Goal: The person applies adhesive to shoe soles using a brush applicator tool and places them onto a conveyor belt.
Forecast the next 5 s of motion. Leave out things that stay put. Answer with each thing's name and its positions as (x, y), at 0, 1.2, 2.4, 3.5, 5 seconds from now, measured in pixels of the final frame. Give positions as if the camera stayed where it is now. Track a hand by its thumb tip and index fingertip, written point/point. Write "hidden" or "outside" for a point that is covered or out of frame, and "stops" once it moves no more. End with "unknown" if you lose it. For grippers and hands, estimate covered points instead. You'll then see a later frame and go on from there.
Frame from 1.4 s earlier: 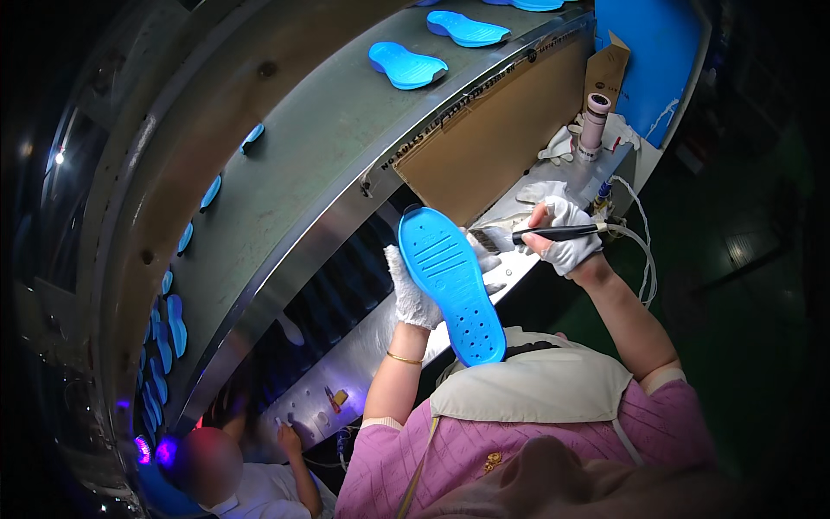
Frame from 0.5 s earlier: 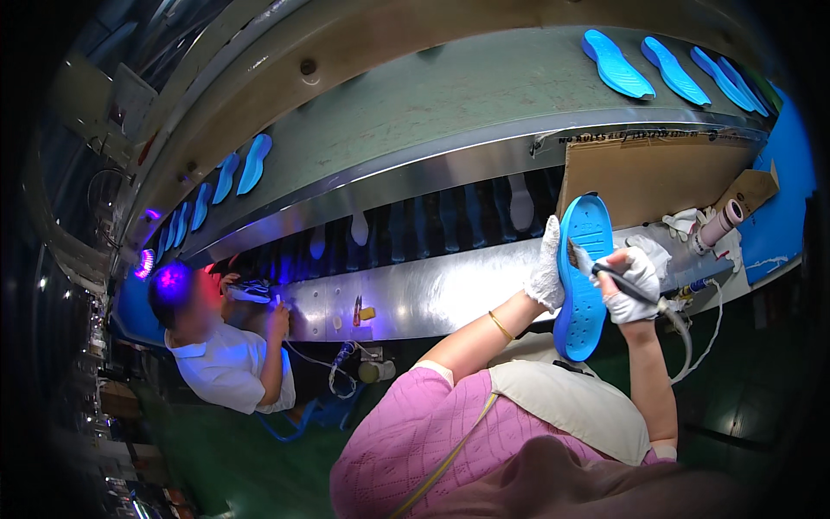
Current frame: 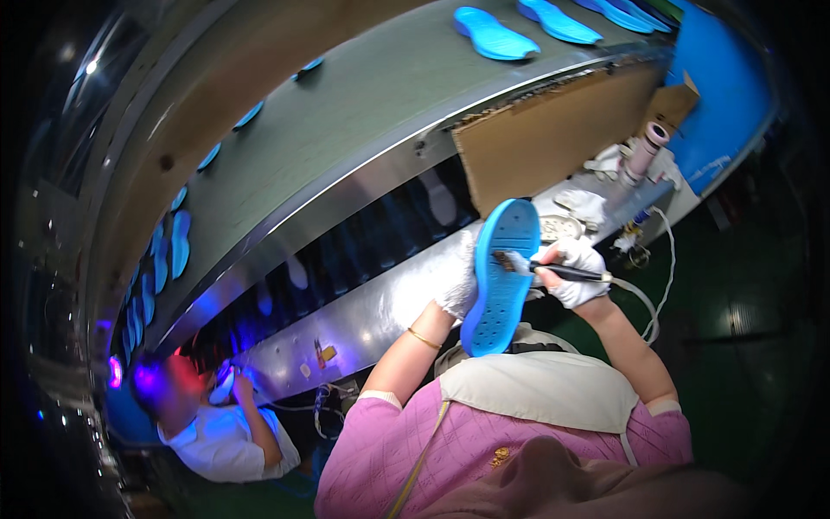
black brush applicator with hose: (555, 270) (547, 270) (550, 266) (587, 235) (587, 259)
blue shoe sole: (501, 276) (450, 199) (516, 218) (521, 263) (525, 224)
left hand: (471, 228)/(511, 234) (397, 216)/(477, 162) (526, 176)/(528, 192) (494, 228)/(530, 226) (470, 221)/(525, 211)
right hand: (536, 271)/(540, 262) (520, 280)/(521, 272) (534, 284)/(537, 279) (565, 230)/(574, 224) (563, 261)/(566, 253)

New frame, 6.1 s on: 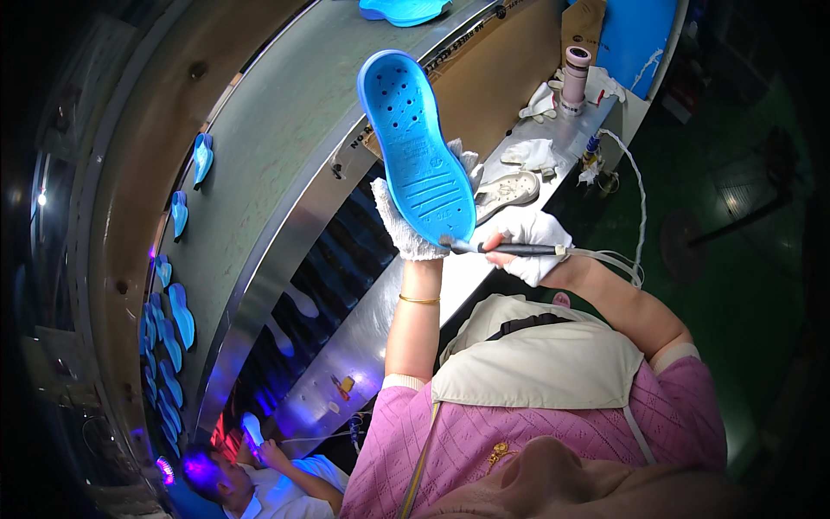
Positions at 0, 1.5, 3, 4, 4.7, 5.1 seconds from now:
black brush applicator with hose: (508, 249) (519, 227) (554, 213) (494, 206) (516, 180) (536, 202)
blue shoe sole: (416, 152) (493, 206) (441, 182) (327, 63) stops
blue shoe sole: (182, 315) (182, 315) (182, 315) (183, 317) (295, 343) (433, 304)
left hand: (371, 184)/(428, 141) (458, 173)/(474, 180) (386, 179)/(445, 171) (199, 337)/(197, 336) (205, 305)/(234, 314) (374, 265)/(438, 231)
right hand: (493, 250)/(493, 243) (507, 252)/(503, 245) (543, 218)/(543, 214) (494, 218)/(488, 207) (507, 191)/(503, 179) (526, 208)/(525, 193)

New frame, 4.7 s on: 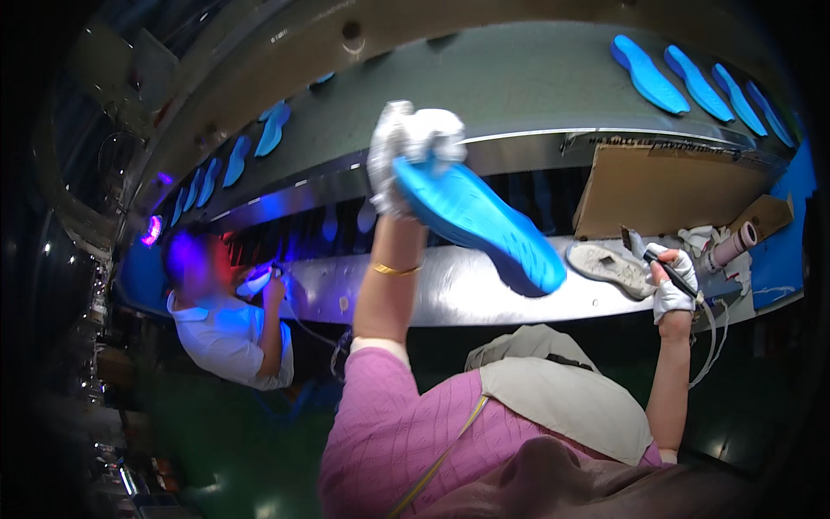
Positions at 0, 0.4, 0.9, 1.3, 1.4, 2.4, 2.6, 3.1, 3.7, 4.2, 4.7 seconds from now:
black brush applicator with hose: (665, 267) (665, 293) (640, 258) (632, 277) (615, 297) (614, 305) (621, 305) (622, 301) (609, 308) (600, 309) (599, 301)
blue shoe sole: (480, 223) (558, 287) (608, 286) (596, 287) (587, 286) (576, 259) (564, 238) (542, 214) (575, 217) (590, 235) (581, 248)
left hand: (393, 115)/(421, 148) (534, 222)/(594, 246) (555, 235)/(604, 239) (572, 232)/(609, 243) (563, 228)/(605, 243) (543, 228)/(602, 240) (522, 216)/(597, 216) (493, 211)/(583, 186) (529, 217)/(598, 208) (586, 227)/(599, 230) (599, 226)/(601, 248)
right hand: (653, 268)/(659, 258) (656, 291)/(665, 281) (625, 256)/(634, 250) (622, 278)/(631, 270) (607, 291)/(615, 280) (606, 308)/(612, 299) (605, 306)/(612, 296) (611, 299)/(618, 293) (603, 315)/(607, 304) (582, 319)/(589, 308) (581, 311)/(586, 302)

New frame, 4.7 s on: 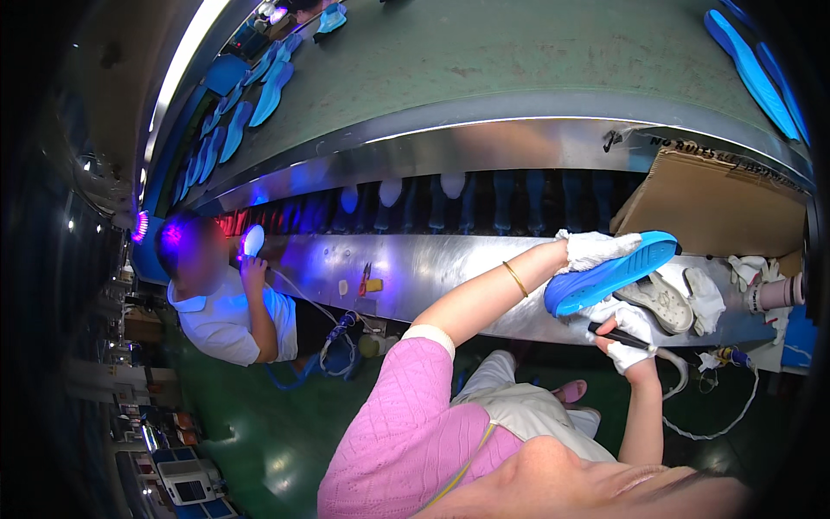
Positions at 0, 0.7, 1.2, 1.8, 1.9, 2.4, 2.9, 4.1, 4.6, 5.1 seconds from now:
black brush applicator with hose: (620, 336) (601, 364) (602, 397) (620, 306) (615, 297) (634, 300) (630, 315) (563, 372) (545, 383) (557, 372)
blue shoe sole: (611, 274) (575, 300) (545, 287) (560, 310) (568, 305) (595, 286) (595, 279) (547, 293) (528, 274) (537, 276)
left hand: (639, 239)/(636, 263) (607, 268)/(604, 284) (493, 262)/(561, 259) (545, 285)/(575, 291) (552, 273)/(579, 287) (579, 245)/(605, 257) (575, 239)/(606, 253) (499, 301)/(558, 288) (473, 286)/(535, 269) (481, 275)/(549, 270)
right hand: (596, 343)/(604, 335) (579, 366)/(580, 363) (583, 397)/(593, 393) (598, 295)/(609, 294) (599, 292)/(609, 288) (615, 288)/(624, 284) (616, 303)/(623, 298) (551, 370)/(553, 364) (527, 374)/(528, 370) (533, 369)/(532, 364)

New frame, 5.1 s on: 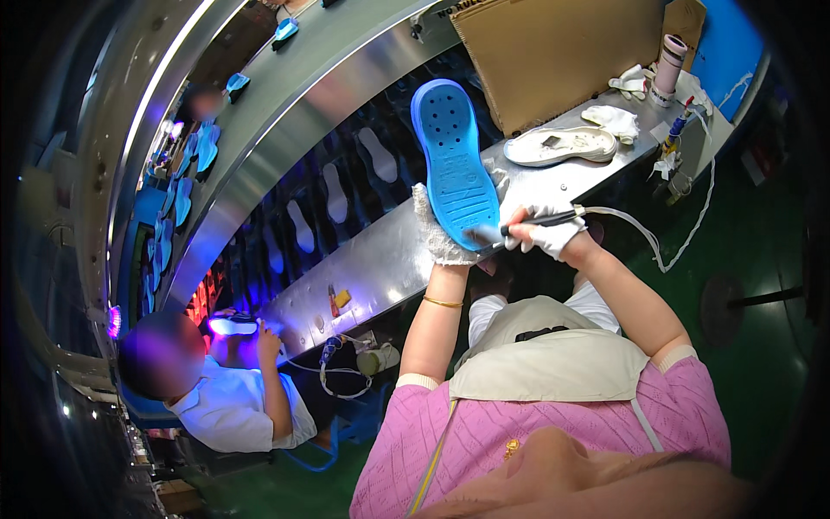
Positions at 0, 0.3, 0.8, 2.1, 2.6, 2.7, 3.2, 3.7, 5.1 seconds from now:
black brush applicator with hose: (532, 222) (542, 232) (526, 219) (558, 179) (557, 213) (549, 213) (531, 194) (551, 135) (550, 111)
blue shoe sole: (455, 165) (460, 154) (503, 171) (501, 198) (476, 184) (477, 180) (479, 186) (481, 193) (469, 214)
left hand: (414, 189)/(463, 159) (419, 170)/(468, 150) (466, 149)/(500, 161) (465, 188)/(511, 191) (437, 186)/(481, 181) (433, 187)/(478, 178) (432, 195)/(479, 179) (436, 202)/(487, 185) (422, 227)/(482, 204)
right hand: (511, 235)/(507, 232) (517, 242)/(517, 239) (521, 236)/(517, 228) (542, 180)/(542, 171) (545, 222)/(538, 216) (539, 229)/(535, 222) (517, 205)/(514, 197) (531, 139)/(536, 128) (563, 112)/(557, 95)

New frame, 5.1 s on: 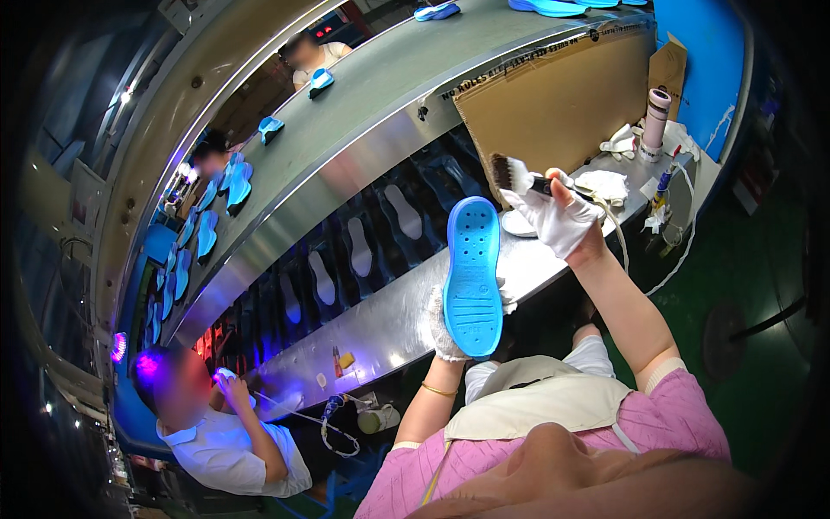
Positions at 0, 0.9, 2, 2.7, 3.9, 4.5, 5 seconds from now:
black brush applicator with hose: (542, 186) (563, 211) (497, 240) (563, 260) (500, 292) (498, 315) (524, 314)
blue shoe sole: (473, 276) (338, 105) (318, 100) stops
blue shoe sole: (239, 188) (239, 188) (240, 181) (327, 238) (499, 314) (482, 318) (489, 300)
left hand: (432, 288)/(485, 267) (304, 132)/(346, 98) (246, 208)/(243, 196) (206, 215)/(243, 223) (451, 288)/(476, 271) (436, 285)/(470, 274) (461, 296)/(490, 286)
right hand: (553, 186)/(548, 171) (579, 215)/(571, 203) (492, 246)/(495, 235) (550, 267)/(554, 254) (492, 294)/(490, 282) (494, 323)/(494, 313) (516, 323)/(518, 314)

